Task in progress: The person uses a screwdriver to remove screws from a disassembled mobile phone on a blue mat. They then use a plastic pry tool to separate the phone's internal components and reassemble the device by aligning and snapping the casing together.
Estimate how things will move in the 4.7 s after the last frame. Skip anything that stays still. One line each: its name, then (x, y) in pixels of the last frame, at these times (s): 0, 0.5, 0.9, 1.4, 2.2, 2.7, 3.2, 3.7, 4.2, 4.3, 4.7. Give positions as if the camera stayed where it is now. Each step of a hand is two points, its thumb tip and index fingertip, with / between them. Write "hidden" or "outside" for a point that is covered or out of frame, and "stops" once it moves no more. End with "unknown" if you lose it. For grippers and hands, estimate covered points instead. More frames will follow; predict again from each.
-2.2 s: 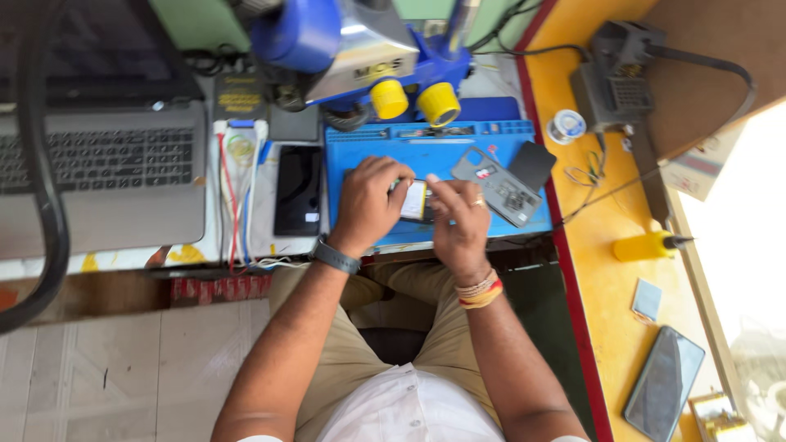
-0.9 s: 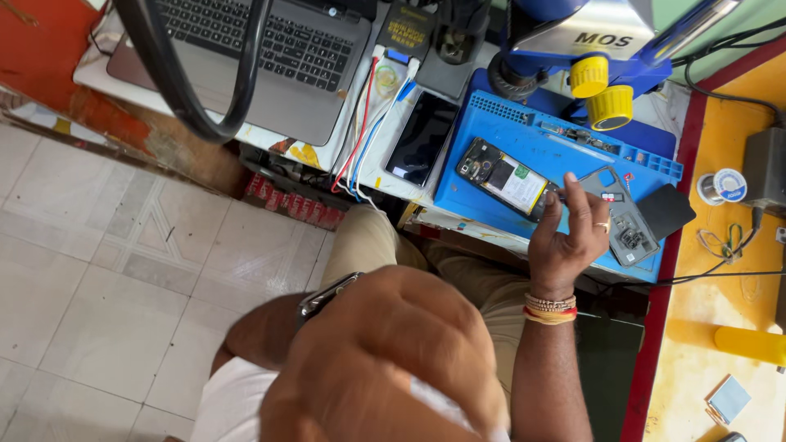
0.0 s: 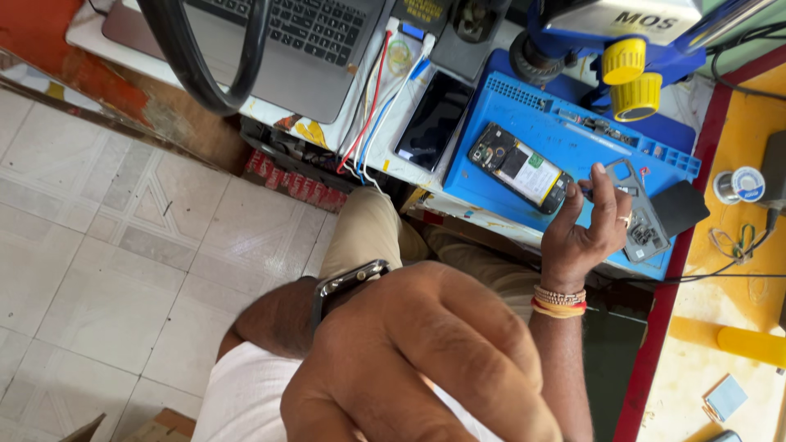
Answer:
small dark precision screwdriver: (604, 189) (586, 185) (590, 185) (587, 184) (595, 187) (592, 189) (599, 181) (599, 178) (597, 171) (598, 171) (596, 177)
black-framed eyeglasses: hidden (576, 273) (481, 323) (492, 333) (445, 354) (439, 324) (461, 372) (478, 409) stops
left hand: outside (497, 295)/(537, 195) (473, 321)/(516, 307) (469, 347)/(528, 329) outside outside/(389, 425) outside (425, 427)/(518, 418) (543, 198)/(548, 166) (537, 212)/(560, 148) (530, 212)/(558, 161)
right hand: (578, 186)/(600, 164) (576, 180)/(599, 163) (577, 180)/(598, 160) (575, 179)/(596, 159) (578, 181)/(604, 164) (575, 183)/(597, 164) (588, 183)/(618, 143) (586, 186)/(615, 152) (588, 169)/(612, 138) (586, 174)/(614, 142) (582, 176)/(615, 146)

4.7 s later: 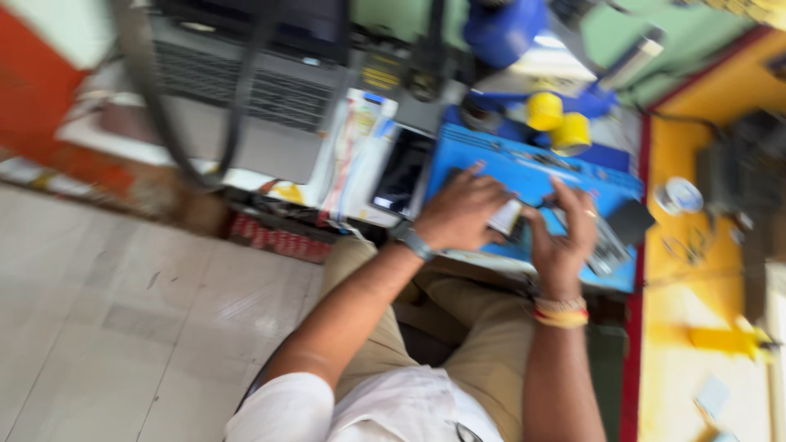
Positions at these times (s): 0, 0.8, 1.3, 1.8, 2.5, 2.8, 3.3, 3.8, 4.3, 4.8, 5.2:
small dark precision screwdriver: (545, 205) (552, 209) (566, 209) (560, 204) (551, 195) (554, 195) (548, 195) (550, 197) (549, 197) (554, 200) (565, 203)
left hand: (498, 242)/(513, 194) (499, 233)/(505, 207) (513, 217)/(507, 214) (514, 209)/(505, 208) (514, 207)/(508, 207) (514, 212)/(506, 207) (518, 210)/(509, 203) (515, 215)/(506, 209) stops
right hand: (534, 205)/(554, 177) (546, 213)/(572, 183) (558, 212)/(597, 188) (553, 207)/(585, 181) (536, 199)/(553, 170) (538, 200)/(559, 170) (549, 193)/(559, 164) (544, 201)/(564, 166) (541, 200)/(562, 170) (549, 206)/(576, 173) (557, 206)/(601, 180)

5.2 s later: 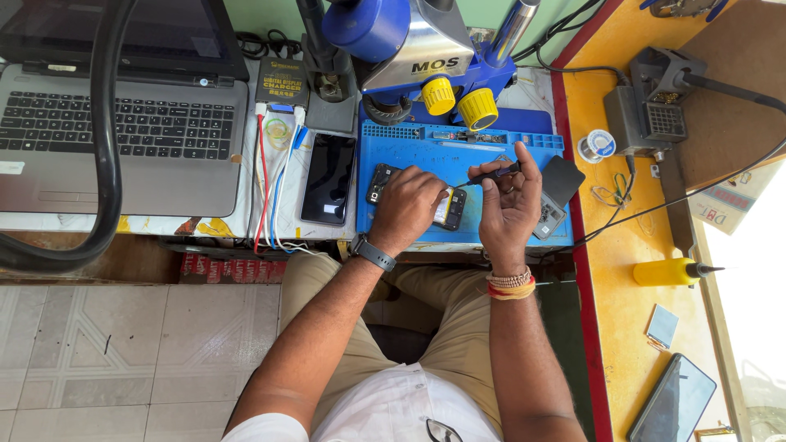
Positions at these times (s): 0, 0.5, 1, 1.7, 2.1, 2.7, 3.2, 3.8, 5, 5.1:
small dark precision screwdriver: (491, 174) (492, 175) (494, 284) (496, 288) (503, 217) (476, 221) (468, 221) (471, 210) (470, 215) (469, 218)
left hand: (446, 193)/(441, 191) (446, 193)/(439, 193) (465, 206)/(463, 206) (453, 199)/(447, 195) (436, 229)/(438, 207) stops
right hand: (485, 179)/(517, 145) (483, 179)/(519, 144) (478, 289)/(511, 264) (482, 293)/(513, 267) (494, 223)/(526, 198) (462, 224)/(484, 199) (461, 221)/(469, 195) (475, 213)/(479, 182) (466, 222)/(478, 191) (458, 222)/(472, 196)

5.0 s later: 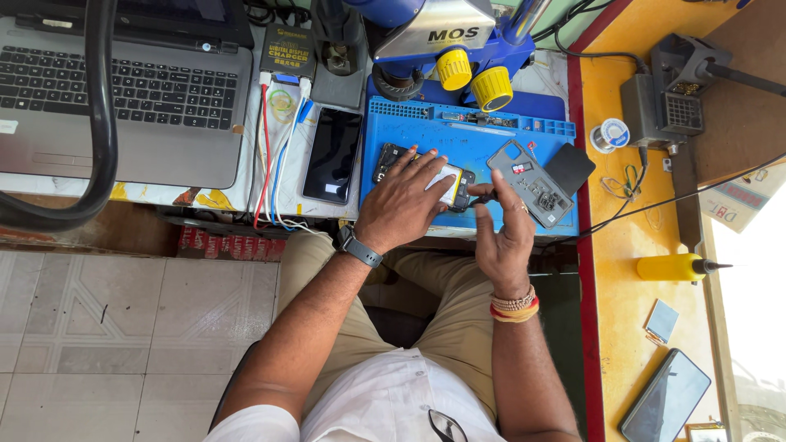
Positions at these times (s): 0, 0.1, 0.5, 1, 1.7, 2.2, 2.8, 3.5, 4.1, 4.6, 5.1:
small dark precision screwdriver: (481, 199) (480, 202) (482, 196) (481, 201) (509, 188) (499, 181) (491, 185) (490, 185) (489, 183) stops
left hand: (446, 206)/(450, 178) (447, 209)/(450, 184) (455, 211)/(452, 201) (461, 212)/(457, 200) (461, 208)/(460, 201) (462, 206)/(457, 205) (447, 187)/(442, 185) (440, 183)/(449, 171) (441, 183)/(450, 174) (436, 179)/(454, 170) (442, 179)/(456, 167)
right hand: (476, 206)/(492, 174) (468, 206)/(485, 178) (478, 199)/(492, 167) (469, 206)/(500, 172) (499, 190)/(538, 164) (490, 186)/(523, 157) (476, 187)/(501, 161) (470, 187)/(498, 162) (491, 179)/(500, 151) (489, 177)/(496, 149) (472, 178)/(487, 150)

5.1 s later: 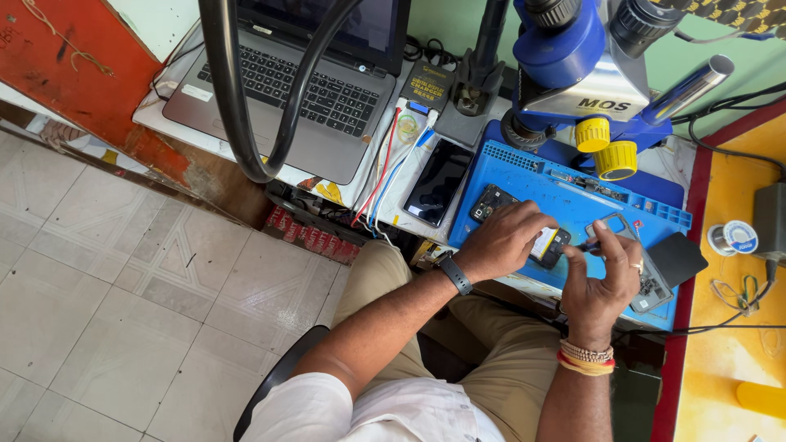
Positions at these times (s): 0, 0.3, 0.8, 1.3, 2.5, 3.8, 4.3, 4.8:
small dark precision screwdriver: (588, 246) (588, 246) (588, 249) (591, 251) (612, 256) (583, 353) (590, 344) (602, 261)
left hand: (537, 233)/(556, 226) (541, 241)/(550, 234) (535, 234)/(548, 229) (541, 243)/(543, 239) (544, 252)/(541, 246) (608, 269)/(603, 269) (569, 264)/(581, 230) (536, 278)/(554, 238)
right hand: (571, 241)/(598, 219) (571, 242)/(597, 220) (580, 255)/(611, 226) (584, 253)/(617, 224) (595, 259)/(647, 240) (562, 351)/(609, 344) (572, 344)/(625, 337) (591, 264)/(636, 246)

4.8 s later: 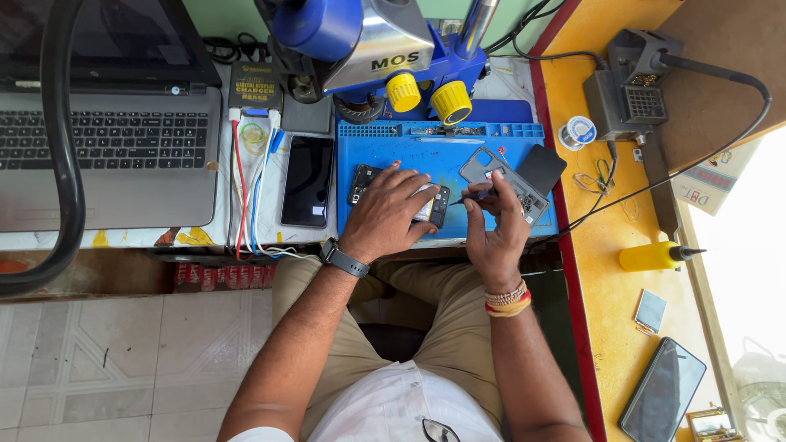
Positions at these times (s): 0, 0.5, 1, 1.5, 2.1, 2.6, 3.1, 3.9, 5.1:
small dark precision screwdriver: (475, 195) (470, 191) (465, 186) (464, 184) (464, 184) (466, 184) (461, 191) (461, 192) (472, 185)
left hand: (434, 232)/(434, 189) (437, 233)/(435, 193) (436, 231)/(435, 202) (438, 234)/(438, 209) (437, 233)/(438, 209) (437, 235)/(439, 212) (437, 233)/(436, 207) (437, 232)/(433, 209) (432, 220)/(418, 211)
right hand: (469, 201)/(495, 171) (462, 196)/(483, 167) (460, 192)/(471, 161) (462, 188)/(470, 158) (463, 188)/(468, 157) (460, 189)/(474, 150) (464, 190)/(464, 165) (457, 196)/(469, 161) (468, 189)/(484, 160)

